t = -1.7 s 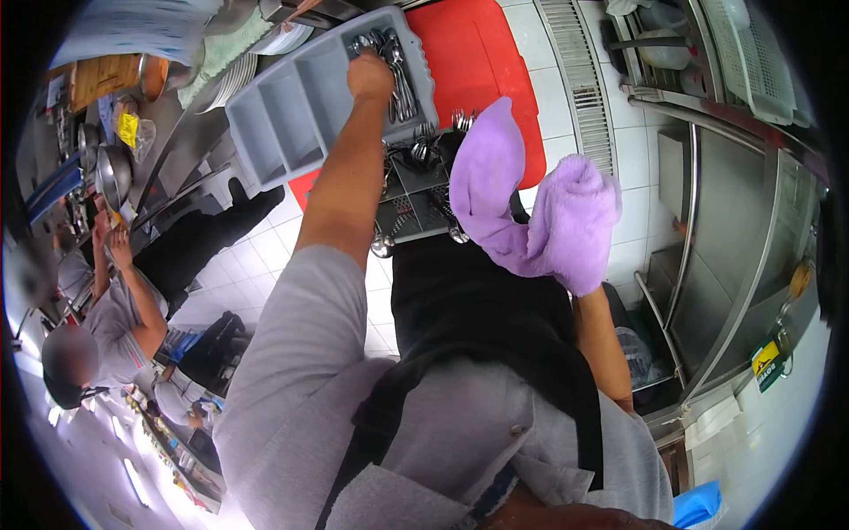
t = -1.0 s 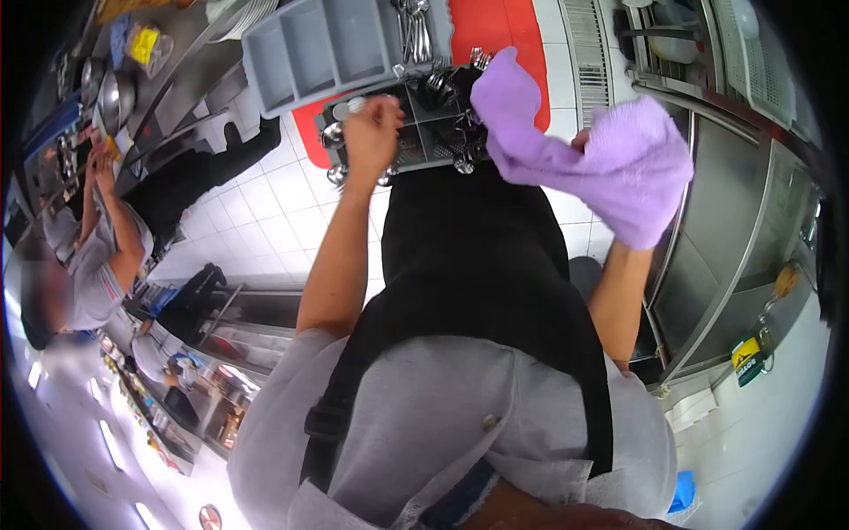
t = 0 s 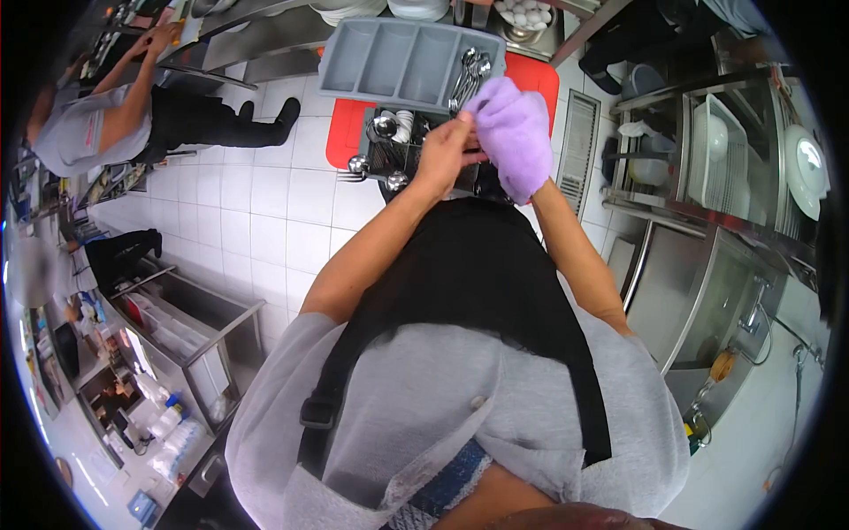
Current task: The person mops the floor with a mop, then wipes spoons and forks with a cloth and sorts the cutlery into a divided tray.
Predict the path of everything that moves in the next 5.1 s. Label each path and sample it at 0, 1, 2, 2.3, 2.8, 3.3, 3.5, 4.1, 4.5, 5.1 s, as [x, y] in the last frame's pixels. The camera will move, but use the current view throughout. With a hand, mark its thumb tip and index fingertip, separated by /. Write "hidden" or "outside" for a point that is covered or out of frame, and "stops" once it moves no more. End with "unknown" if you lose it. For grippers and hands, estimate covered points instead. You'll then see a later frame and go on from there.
purple cloth: [512, 132] [542, 119] [608, 112] [642, 108] [635, 124] [651, 128] [612, 138] [578, 134] [542, 147] [484, 159]
metal spoon: hidden [495, 113] [538, 116] [570, 117] [567, 136] [568, 143] [549, 139] [550, 43] [492, 65] [434, 51]
left hand: [476, 123]/[485, 128] [490, 119]/[504, 129] [522, 150]/[526, 159] [531, 163]/[533, 172] [532, 182]/[535, 191] [530, 184]/[533, 186] [537, 173]/[537, 177] [474, 80]/[471, 83] [491, 47]/[489, 52] [426, 28]/[444, 41]
right hand: [478, 109]/[482, 108] [490, 92]/[499, 85] [565, 81]/[575, 76] [585, 87]/[596, 68] [567, 119]/[573, 102] [611, 87]/[613, 88] [572, 97]/[585, 94] [531, 104]/[533, 94] [497, 132]/[503, 120] [457, 153]/[453, 130]

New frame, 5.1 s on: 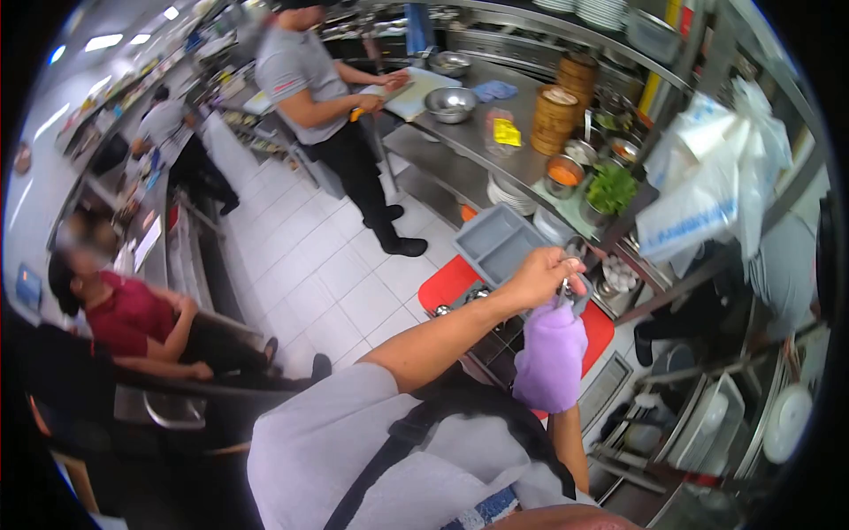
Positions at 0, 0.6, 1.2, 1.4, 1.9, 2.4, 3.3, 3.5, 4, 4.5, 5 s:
purple cloth: [550, 355] [595, 339] [573, 359] [584, 354] [643, 382] [610, 379] [591, 352] [598, 352] [615, 348] [613, 354] [637, 351]
metal spoon: [568, 278] [554, 291] [546, 298] [549, 294] hidden hidden hidden hidden hidden hidden hidden
metal spoon: hidden hidden hidden hidden hidden hidden hidden [563, 350] [594, 329] [592, 334] [614, 334]
left hand: [575, 265]/[577, 277] [558, 334]/[554, 347] [541, 305]/[542, 310] [547, 297]/[540, 301] [530, 339]/[531, 338] [527, 372]/[520, 363] [579, 327]/[568, 333] [568, 343]/[559, 356] [573, 335]/[562, 343] [578, 339]/[569, 349] [595, 343]/[586, 353]
right hand: [538, 344]/[545, 329] [559, 336]/[562, 326] [568, 337]/[585, 342] [565, 342]/[590, 343] [633, 354]/[650, 359] [604, 358]/[617, 355] [590, 323]/[596, 321] [606, 322]/[607, 325] [600, 323]/[609, 324] [601, 333]/[606, 330] [623, 336]/[628, 335]

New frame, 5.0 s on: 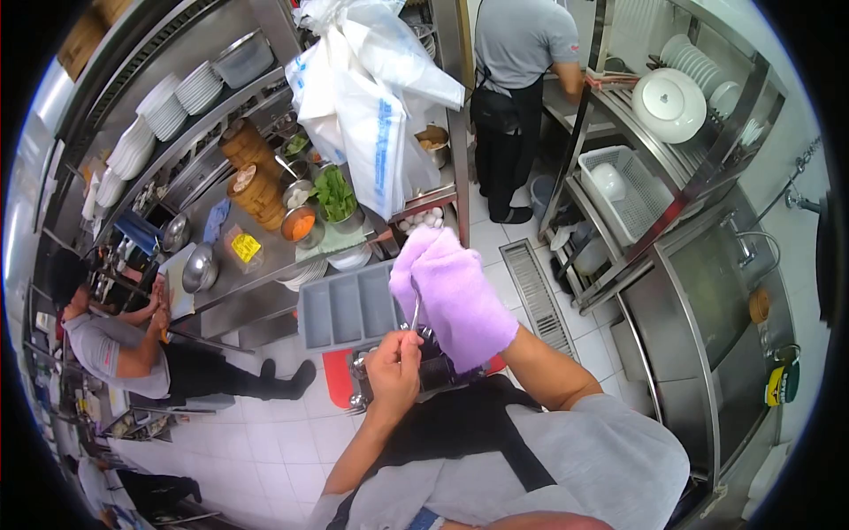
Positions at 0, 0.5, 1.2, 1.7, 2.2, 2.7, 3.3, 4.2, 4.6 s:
purple cloth: [448, 294] [445, 289] [459, 284] [452, 306] [430, 332] [419, 348] [401, 329] [445, 328] [522, 292]
metal spoon: [417, 310] [422, 312] [431, 297] [428, 298] [389, 295] [342, 298] [373, 335] [403, 293] hidden
left hand: [411, 333]/[419, 343] [416, 330]/[428, 341] [427, 321]/[432, 327] [424, 325]/[427, 327] [383, 295]/[383, 290] [348, 303]/[368, 315] [378, 352]/[389, 356] [402, 296]/[405, 303] [430, 364]/[428, 359]
right hand: [424, 301]/[424, 298] [424, 306]/[425, 299] [428, 283]/[426, 269] [420, 287]/[421, 279] [399, 333]/[398, 328] [394, 352]/[391, 344] [367, 325]/[369, 315] [433, 326]/[436, 316] [509, 294]/[525, 273]

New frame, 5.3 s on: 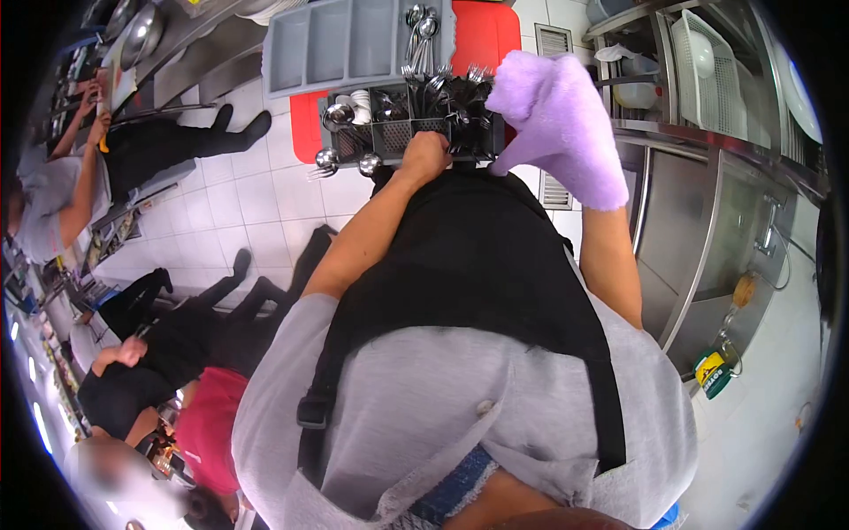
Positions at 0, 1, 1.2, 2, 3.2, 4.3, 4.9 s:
purple cloth: [560, 125] [542, 91] [568, 97] [588, 102] [565, 125] [508, 117] [535, 115]
metal spoon: hidden [499, 120] [513, 96] [525, 106] [512, 28] [425, 31] [481, 110]
left hand: [447, 155]/[444, 147] [494, 117]/[496, 140] [494, 110]/[490, 137] [505, 139]/[493, 157] [499, 98]/[478, 73] [417, 17]/[419, 42] [478, 120]/[470, 147]
right hand: [517, 148]/[540, 106] [525, 80]/[522, 72] [538, 57]/[538, 58] [551, 66]/[564, 60] [507, 96]/[508, 89] [500, 98]/[500, 96] [506, 96]/[518, 78]

